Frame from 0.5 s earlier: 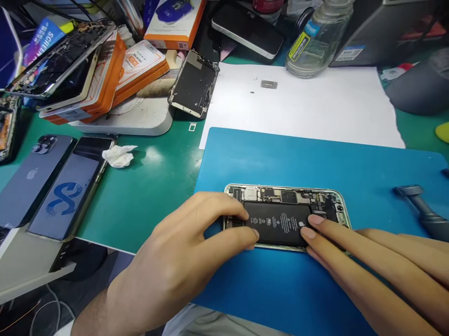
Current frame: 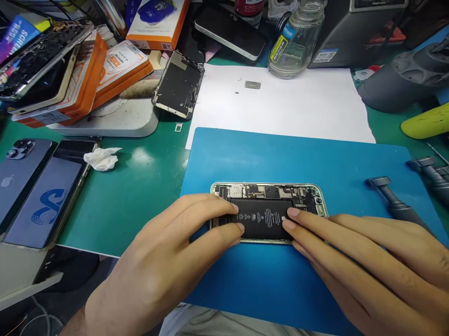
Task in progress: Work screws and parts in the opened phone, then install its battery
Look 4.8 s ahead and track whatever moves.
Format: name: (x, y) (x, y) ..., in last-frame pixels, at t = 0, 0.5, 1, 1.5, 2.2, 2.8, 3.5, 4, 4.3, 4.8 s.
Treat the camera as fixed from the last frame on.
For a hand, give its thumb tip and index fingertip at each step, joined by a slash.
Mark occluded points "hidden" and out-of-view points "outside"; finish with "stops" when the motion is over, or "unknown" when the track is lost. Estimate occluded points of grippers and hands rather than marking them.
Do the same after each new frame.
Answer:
left hand: (218, 235)/(242, 232) (225, 240)/(239, 230) (231, 251)/(243, 229) (265, 266)/(259, 227) (254, 254)/(257, 228) (291, 276)/(280, 225) (285, 249)/(284, 219) (287, 256)/(280, 212) (296, 259)/(278, 216) (309, 269)/(294, 223)
right hand: (322, 251)/(294, 232) (312, 240)/(287, 225) unknown

